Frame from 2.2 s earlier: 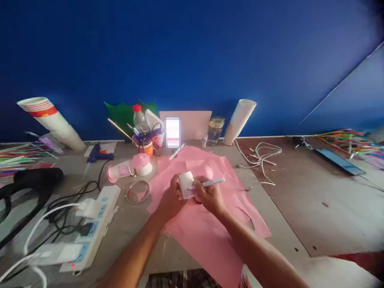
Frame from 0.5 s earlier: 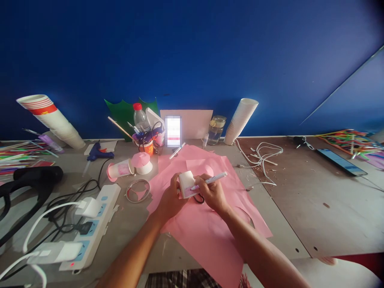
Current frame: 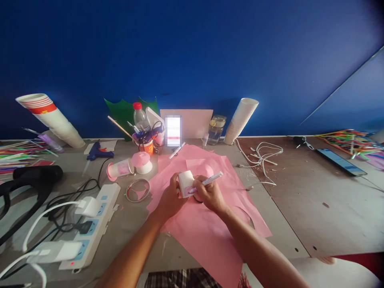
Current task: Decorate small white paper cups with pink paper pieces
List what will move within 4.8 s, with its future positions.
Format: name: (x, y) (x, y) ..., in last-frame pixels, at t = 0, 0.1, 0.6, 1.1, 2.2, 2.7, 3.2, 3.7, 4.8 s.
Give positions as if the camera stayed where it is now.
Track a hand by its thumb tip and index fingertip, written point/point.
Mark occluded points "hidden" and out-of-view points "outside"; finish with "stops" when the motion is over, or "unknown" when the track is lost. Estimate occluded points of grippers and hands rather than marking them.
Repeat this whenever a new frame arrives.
white marker pen: (206, 182) (209, 179) (215, 174) (210, 178) stops
right hand: (196, 180)/(198, 189) (198, 178)/(198, 186) (207, 170)/(199, 171) (197, 184)/(194, 182) (196, 186)/(196, 185) stops

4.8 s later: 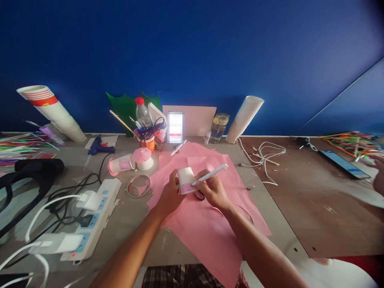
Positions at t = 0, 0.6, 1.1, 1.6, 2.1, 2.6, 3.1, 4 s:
small white paper cup: (187, 180) (186, 178) (184, 177) stops
white marker pen: (210, 175) (221, 177) (212, 180) (208, 185) (203, 189) stops
left hand: (187, 189)/(181, 171) (187, 189)/(179, 169) (188, 187)/(177, 168) (186, 183)/(174, 167) (187, 184)/(175, 165) (187, 186)/(171, 163) stops
right hand: (197, 183)/(198, 184) (207, 172)/(203, 166) (203, 173)/(199, 167) (199, 184)/(195, 169) (197, 183)/(193, 173) (197, 185)/(190, 175) (194, 183)/(193, 173) (191, 186)/(191, 173)

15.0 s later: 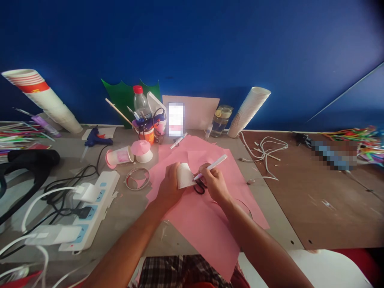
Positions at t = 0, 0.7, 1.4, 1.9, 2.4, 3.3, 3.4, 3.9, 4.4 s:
white marker pen: (211, 167) (218, 166) (210, 170) (205, 173) (208, 171) (186, 137) (184, 136) (185, 135) (221, 154)
left hand: (189, 181)/(180, 164) (185, 180)/(177, 162) (189, 184)/(175, 162) (193, 188)/(179, 161) (190, 187)/(182, 165) stops
right hand: (200, 169)/(201, 175) (207, 162)/(202, 159) unknown

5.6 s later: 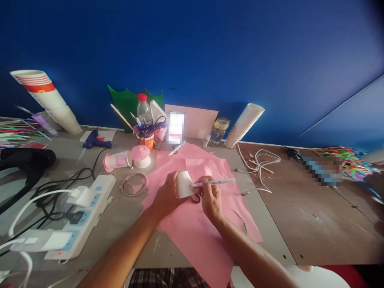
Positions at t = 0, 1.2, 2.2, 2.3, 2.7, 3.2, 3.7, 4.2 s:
white marker pen: (213, 182) (210, 188) (207, 192) (207, 192) (210, 189) (207, 189) (209, 187) (212, 185)
right hand: (204, 178)/(198, 186) (198, 185)/(195, 192) (193, 190)/(192, 197) (192, 190)/(192, 197) (196, 186)/(194, 193) (194, 187)/(193, 196) (197, 186)/(194, 194) (200, 182)/(197, 191)

